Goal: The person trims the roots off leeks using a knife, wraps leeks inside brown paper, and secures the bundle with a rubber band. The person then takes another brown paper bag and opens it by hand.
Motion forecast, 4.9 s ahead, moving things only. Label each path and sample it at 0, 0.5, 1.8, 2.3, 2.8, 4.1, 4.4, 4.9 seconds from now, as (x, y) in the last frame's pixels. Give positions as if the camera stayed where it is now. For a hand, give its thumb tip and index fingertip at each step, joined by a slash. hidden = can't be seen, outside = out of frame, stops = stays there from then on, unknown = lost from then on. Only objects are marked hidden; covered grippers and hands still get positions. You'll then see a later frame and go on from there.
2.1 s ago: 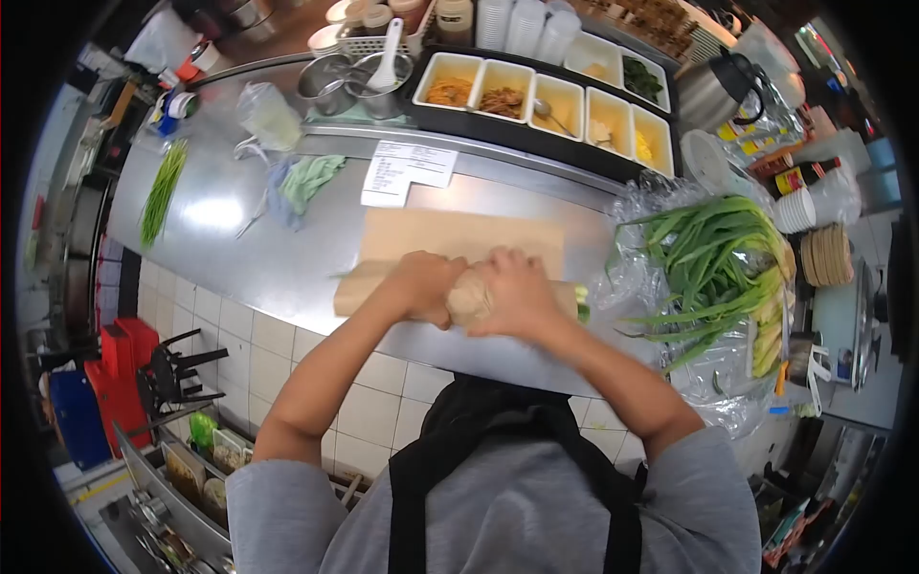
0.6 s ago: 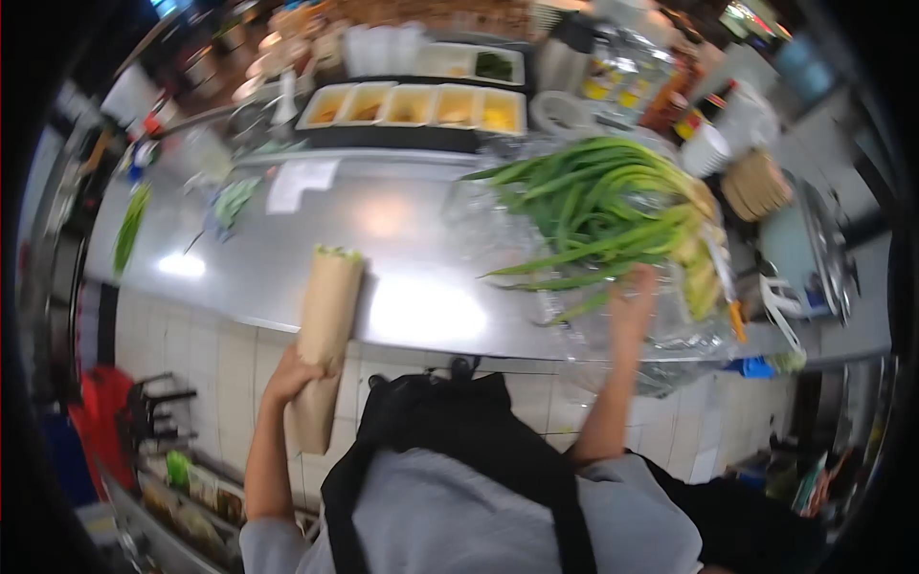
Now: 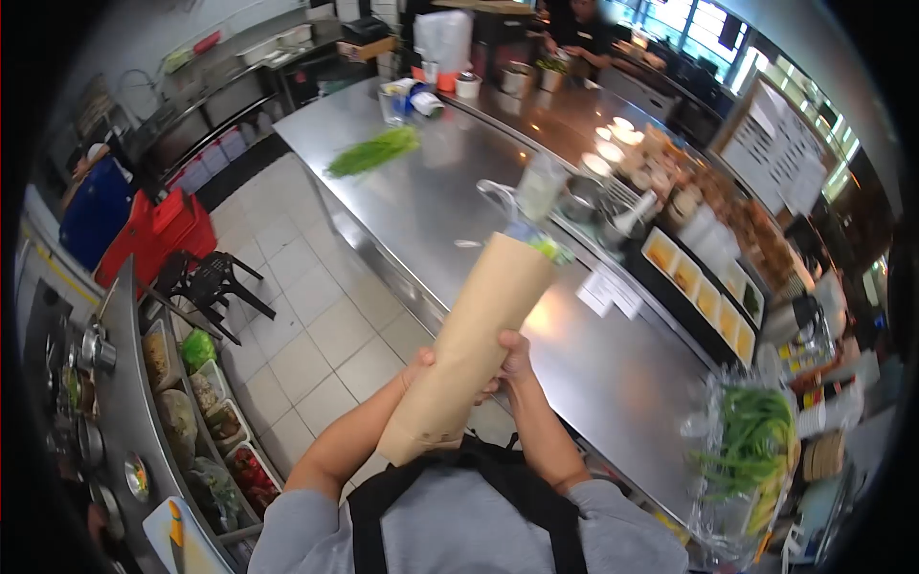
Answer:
leek bundle wrapped in brown paper: (471, 344) (546, 220) (356, 187) (366, 185) (361, 187) (336, 191) (315, 255) (319, 422)
chrome service bell: (468, 76) (468, 76) (469, 81) (450, 106) stops
thin rubber band: hidden hidden hidden hidden hidden (381, 124) (358, 229) (366, 396)
left hand: (433, 357)/(498, 359) (338, 263)/(340, 273) (469, 71)/(472, 72) (452, 96)/(454, 97) (470, 76)/(472, 77) (389, 118)/(390, 123) (361, 225)/(363, 232) (376, 384)/(379, 394)
right hand: (504, 337)/(463, 309) (583, 211)/(540, 179) (365, 173)/(381, 198) (375, 171)/(392, 196) (375, 175)/(393, 199) (340, 184)/(381, 192) (304, 260)/(352, 264) (315, 446)/(368, 435)

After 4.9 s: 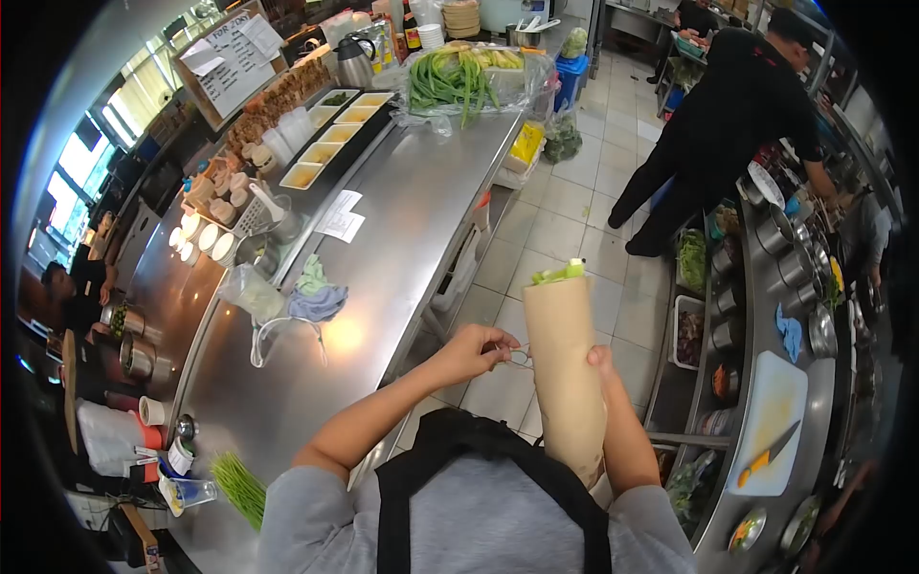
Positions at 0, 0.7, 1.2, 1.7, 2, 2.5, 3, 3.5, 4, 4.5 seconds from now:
leek bundle wrapped in brown paper: (567, 376) (613, 207) (596, 139) (551, 118) (526, 128) (518, 133) (465, 146) (482, 81) (571, 57) (598, 56)
thin rubber band: (517, 356) (579, 202) (554, 121) (511, 95) (489, 111) (516, 116) (493, 94) (476, 79) (568, 57) (595, 50)
left hand: (501, 351)/(508, 346) (580, 193)/(585, 204) (536, 106)/(541, 107) (535, 109)/(491, 73) (518, 129)/(474, 89) (534, 138)/(510, 93) (447, 166)/(452, 167) (456, 64)/(455, 72) (556, 39)/(550, 48) (578, 44)/(572, 41)
right hand: (591, 356)/(549, 333) (617, 192)/(587, 189) (606, 126)/(578, 132) (561, 125)/(518, 106) (543, 137)/(497, 114) (519, 135)/(475, 135) (453, 128)/(433, 125) (523, 110)/(499, 89) (587, 75)/(580, 63) (606, 60)/(602, 61)

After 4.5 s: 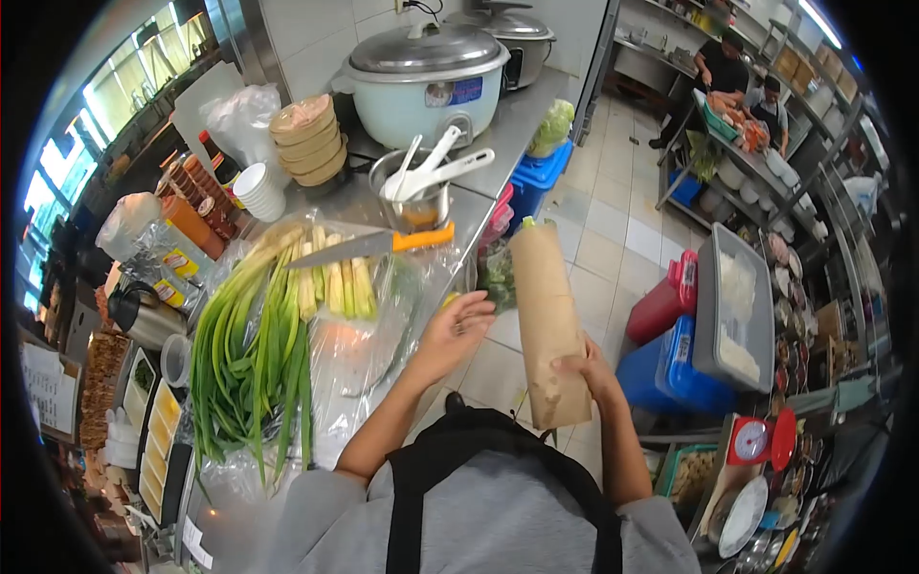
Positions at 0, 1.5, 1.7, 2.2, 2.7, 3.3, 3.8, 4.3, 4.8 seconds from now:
left hand: (486, 329)/(480, 295) (464, 369)/(398, 387) (436, 472)/(384, 491) outside outside unknown
right hand: (558, 363)/(557, 329) (464, 383)/(463, 392) (392, 471)/(379, 492) outside outside outside outside outside outside

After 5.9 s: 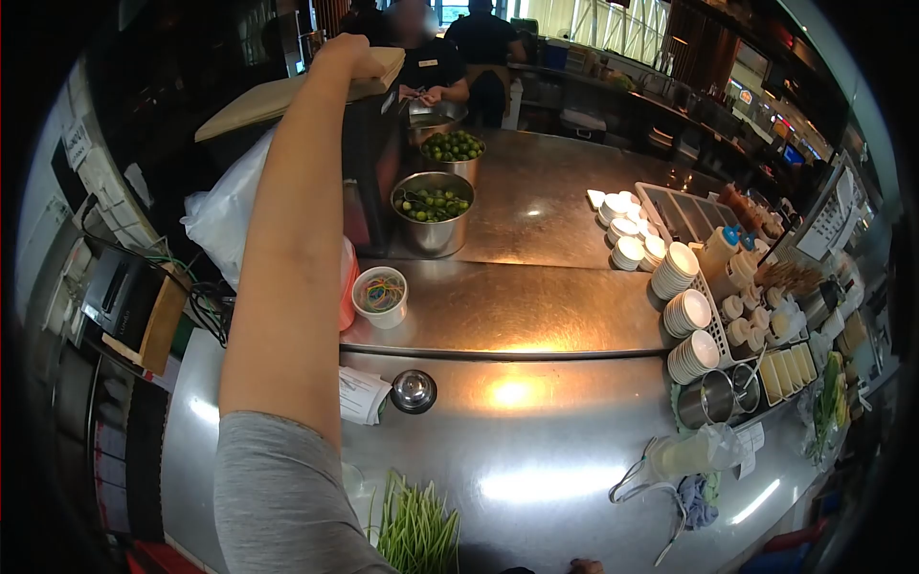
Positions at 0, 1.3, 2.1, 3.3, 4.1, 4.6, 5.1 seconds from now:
flat brown paper bag: (294, 93) (293, 92) (293, 91) outside hidden (769, 534) (776, 491)
left hand: (372, 74)/(358, 56) (360, 68)/(352, 63) (342, 74)/(350, 71) outside unknown

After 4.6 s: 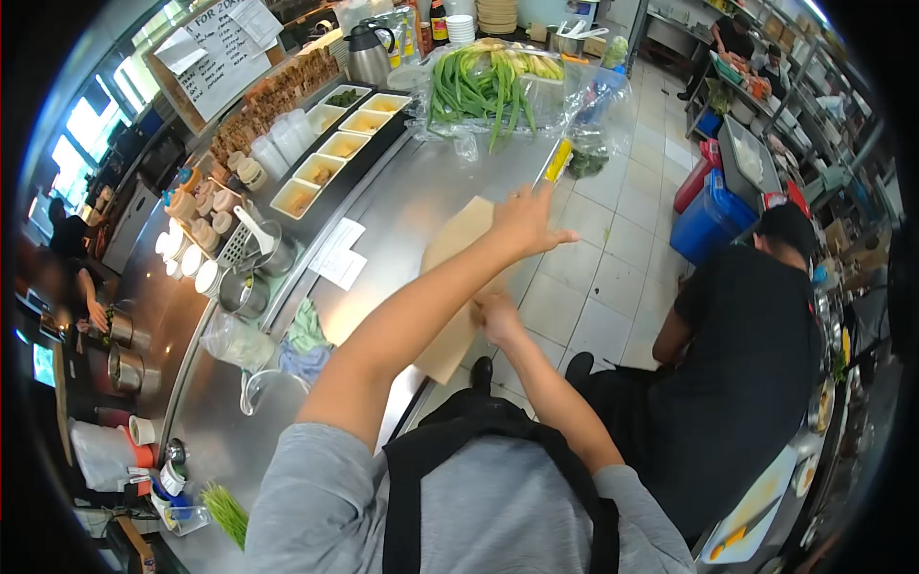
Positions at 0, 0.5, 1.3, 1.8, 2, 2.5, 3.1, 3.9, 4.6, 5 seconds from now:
flat brown paper bag: (457, 287) (440, 235) (458, 226) (445, 240) (414, 177) (467, 190) (463, 207) stops
left hand: (558, 222)/(547, 189) (461, 231)/(440, 206) (485, 198)/(456, 193) (504, 213)/(476, 204) (483, 214)/(456, 212) (448, 253)/(425, 242) (439, 278)/(429, 274) (435, 268)/(437, 270) (450, 256)/(451, 251) (458, 263)/(463, 260)
right hand: (470, 291)/(469, 284) (493, 316)/(503, 317) (547, 203)/(548, 210) (470, 188)/(464, 189) (471, 176)/(466, 179) (449, 233)/(450, 234) (432, 261)/(423, 250) stops

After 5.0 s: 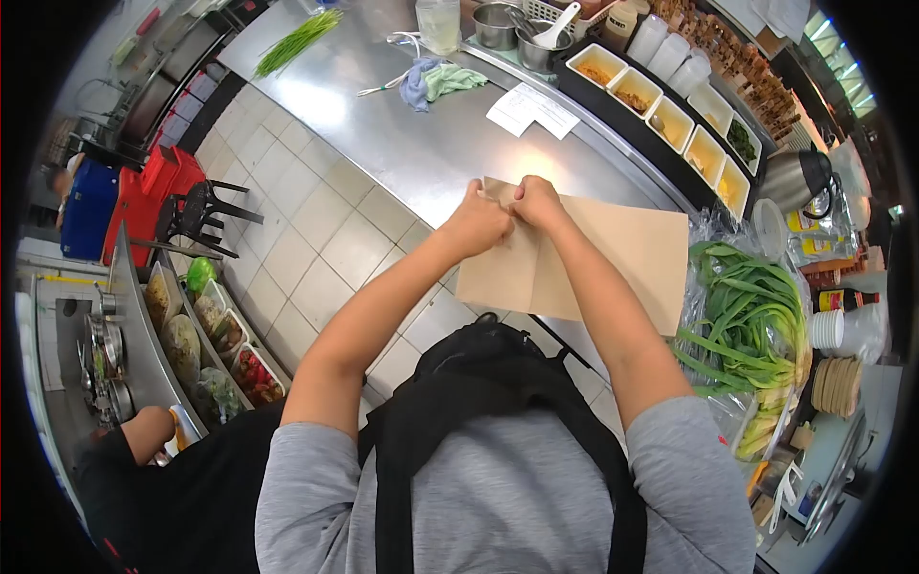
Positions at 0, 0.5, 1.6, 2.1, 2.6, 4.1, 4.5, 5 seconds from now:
left hand: (487, 231)/(492, 239) (455, 278)/(449, 246) (462, 263)/(456, 254) (457, 260)/(459, 255) (468, 242)/(467, 235) (455, 235)/(446, 232) (464, 245)/(458, 240) (474, 184)/(457, 180)
right hand: (507, 211)/(522, 199) (508, 197)/(518, 193) (503, 278)/(475, 261) (503, 274)/(479, 261) (505, 274)/(478, 263) (491, 266)/(504, 227) (489, 267)/(506, 228) (479, 274)/(500, 233)

